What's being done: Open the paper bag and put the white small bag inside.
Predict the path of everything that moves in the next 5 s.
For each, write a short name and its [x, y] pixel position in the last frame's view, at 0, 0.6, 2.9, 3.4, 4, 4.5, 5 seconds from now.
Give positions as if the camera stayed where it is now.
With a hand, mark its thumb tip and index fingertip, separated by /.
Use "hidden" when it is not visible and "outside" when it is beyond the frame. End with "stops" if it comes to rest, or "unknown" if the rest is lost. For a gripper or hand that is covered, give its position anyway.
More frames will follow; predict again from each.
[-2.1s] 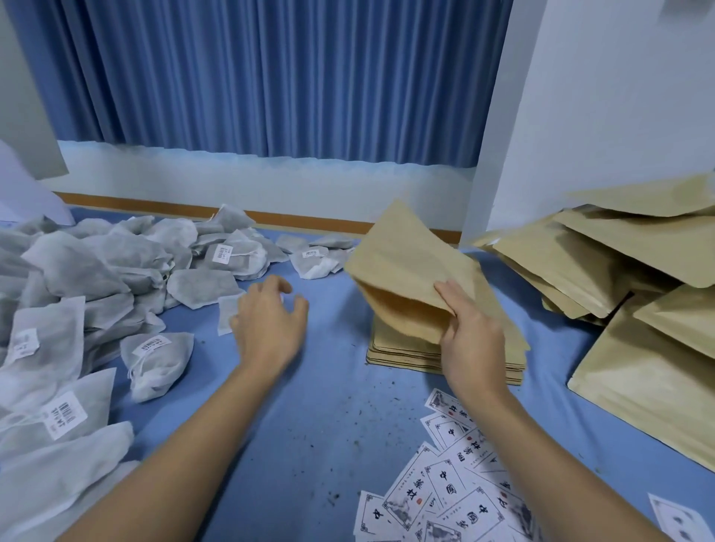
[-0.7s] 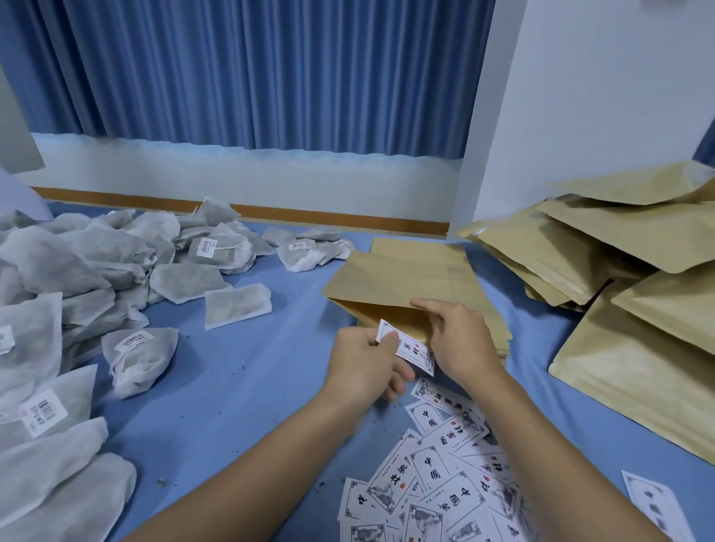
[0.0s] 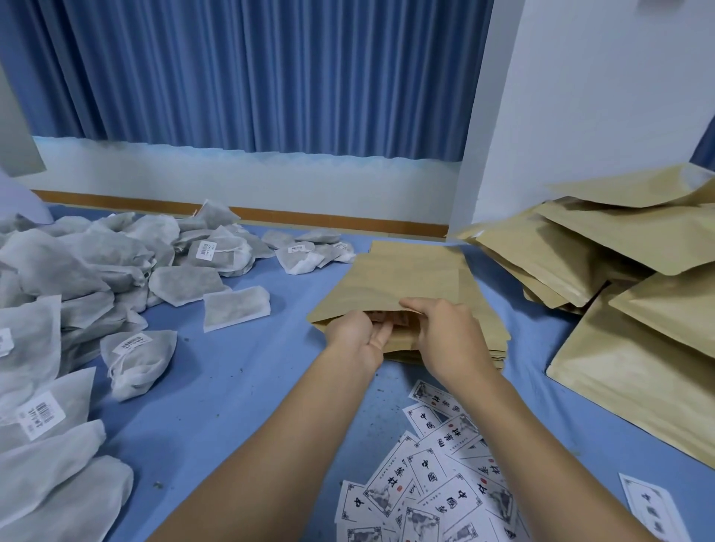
plump white sachet with tag: [139, 362] [139, 362] [139, 362] [139, 362] [171, 375] [371, 350] [392, 335]
left hand: [370, 327]/[372, 304] [398, 286]/[402, 273] unknown

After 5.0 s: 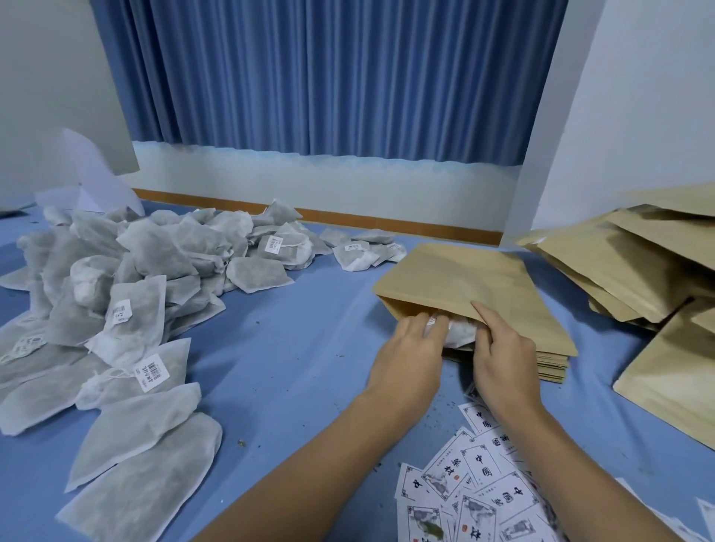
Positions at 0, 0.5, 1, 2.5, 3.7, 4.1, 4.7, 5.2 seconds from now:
kraft paper bag: [452, 287] [447, 289] [413, 307] [325, 281] [439, 300] stops
long white sachet with tag: [131, 321] [131, 321] [131, 321] [239, 302] hidden hidden hidden hidden
pair of white sachets: [141, 458] [141, 458] [141, 458] [141, 458] [141, 458] [141, 458] [293, 428] [311, 407]
left hand: [426, 348]/[442, 318] [453, 321]/[455, 312] [452, 322]/[452, 315] [255, 302]/[238, 298] [442, 314]/[432, 299] [451, 346]/[454, 346] [382, 427]/[376, 381] [373, 416]/[400, 394]
right hand: [485, 329]/[473, 299] [477, 331]/[465, 299] [463, 334]/[449, 304] [379, 295]/[365, 279] [488, 348]/[460, 305] [480, 348]/[456, 307] stops

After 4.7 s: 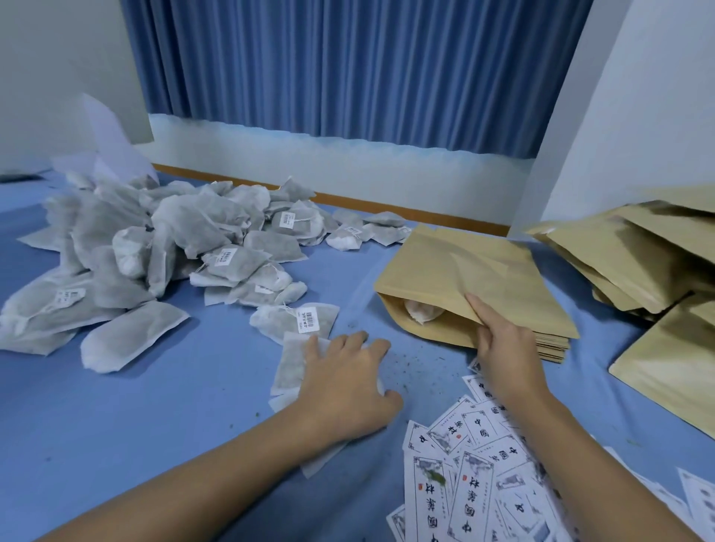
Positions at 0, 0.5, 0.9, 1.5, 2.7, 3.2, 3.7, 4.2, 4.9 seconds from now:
kraft paper bag: [447, 285] [447, 280] [446, 279] [449, 277] [451, 279] [447, 279] [457, 275] [464, 279] [431, 288]
pair of white sachets: [304, 391] [321, 377] [381, 336] [451, 331] [427, 311] [462, 315] hidden hidden hidden
left hand: [392, 390]/[387, 350] [383, 381]/[408, 363] [443, 343]/[446, 307] [453, 344]/[470, 336] [455, 344]/[467, 328] [421, 342]/[448, 324] [465, 298]/[455, 295] [470, 339]/[473, 335] [382, 295]/[396, 296]
right hand: [487, 330]/[468, 291] [488, 329]/[469, 289] [487, 326]/[469, 292] [488, 332]/[472, 292] [503, 319]/[489, 285] [499, 322]/[487, 287] [492, 319]/[481, 280] [518, 310]/[508, 272] [501, 292]/[502, 276]

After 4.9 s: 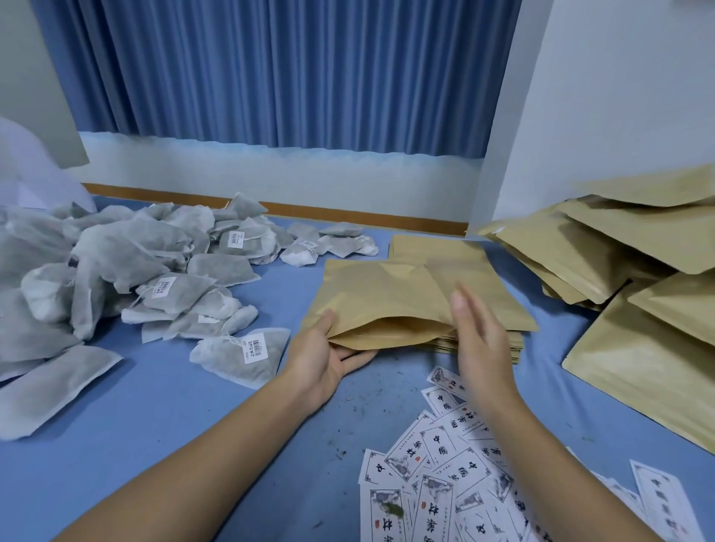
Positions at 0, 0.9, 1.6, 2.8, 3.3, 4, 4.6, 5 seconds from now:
kraft paper bag: [382, 302] [358, 310] [350, 316] [378, 313] [391, 314] [412, 313] [426, 312] [439, 314]
left hand: [334, 312]/[349, 312] [374, 318]/[373, 316] [401, 345]/[400, 347] [407, 344]/[401, 343] [400, 332]/[397, 331] [407, 344]/[401, 341] [381, 320]/[400, 356] [402, 328]/[402, 364]
right hand: [449, 301]/[451, 283] [428, 319]/[418, 335] [418, 345]/[408, 353] [416, 341]/[416, 337] [433, 332]/[436, 334] [412, 340]/[422, 329] [420, 335]/[419, 340] [433, 326]/[416, 346]

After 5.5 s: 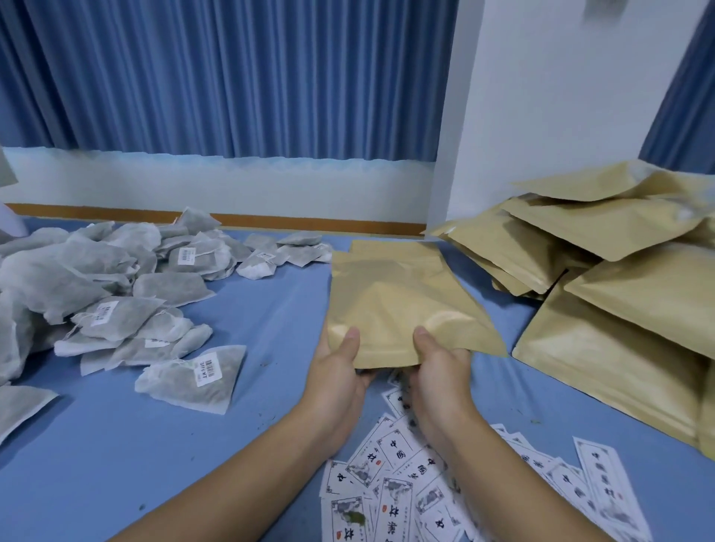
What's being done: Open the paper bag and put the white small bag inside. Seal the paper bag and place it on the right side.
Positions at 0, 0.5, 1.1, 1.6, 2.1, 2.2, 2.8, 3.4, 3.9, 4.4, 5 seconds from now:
kraft paper bag: [404, 311] [597, 234] [615, 211] stops
kraft paper bag: [397, 251] [397, 251] [397, 251] [397, 251] [403, 290] [403, 291] [411, 308] [401, 318] [400, 321] [400, 316] [399, 274]
left hand: [356, 329]/[355, 308] [535, 239]/[535, 242] [508, 274]/[535, 269] [419, 350]/[401, 316] [403, 341]/[383, 334] [399, 333]/[381, 336] [394, 340]/[372, 354] [394, 354]/[402, 367] [391, 380]/[396, 373] [381, 363]/[386, 388] [391, 368]/[381, 382]
right hand: [415, 328]/[419, 318] [596, 265]/[579, 275] [531, 269]/[526, 255] [424, 338]/[433, 337] [418, 342]/[421, 332] [418, 343]/[418, 333] [417, 350]/[414, 356] [401, 382]/[398, 366] [399, 382]/[400, 383] [408, 357]/[414, 369] [428, 349]/[406, 340]

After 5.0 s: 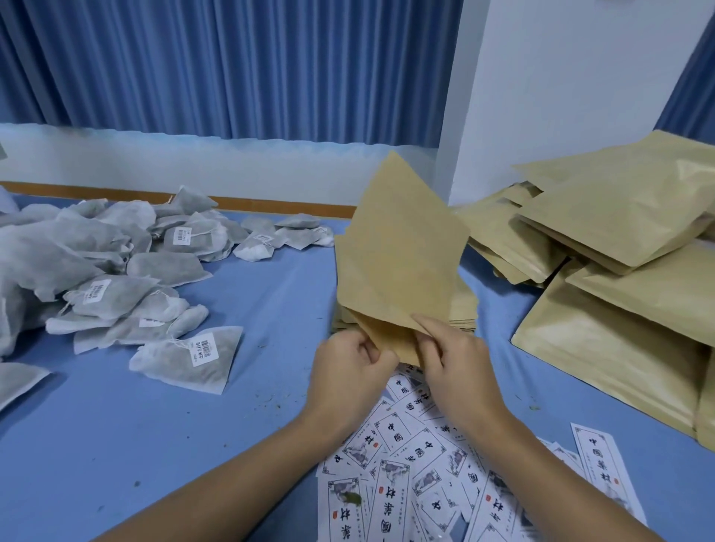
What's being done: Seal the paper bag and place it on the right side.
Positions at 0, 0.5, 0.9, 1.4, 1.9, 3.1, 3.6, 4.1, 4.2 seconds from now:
kraft paper bag: [400, 257] [398, 266] [387, 271] [397, 254] [401, 276] [390, 273] [382, 270] [374, 267] [368, 269]
left hand: [389, 352]/[378, 366] [402, 348]/[418, 351] [396, 339]/[402, 336] [434, 286]/[437, 269] [428, 359]/[428, 333] [388, 335]/[403, 339] unknown
right hand: [427, 334]/[405, 324] [430, 344]/[415, 341] [426, 335]/[406, 326] [462, 284]/[425, 235] [455, 319]/[441, 270] [437, 338]/[412, 286] unknown

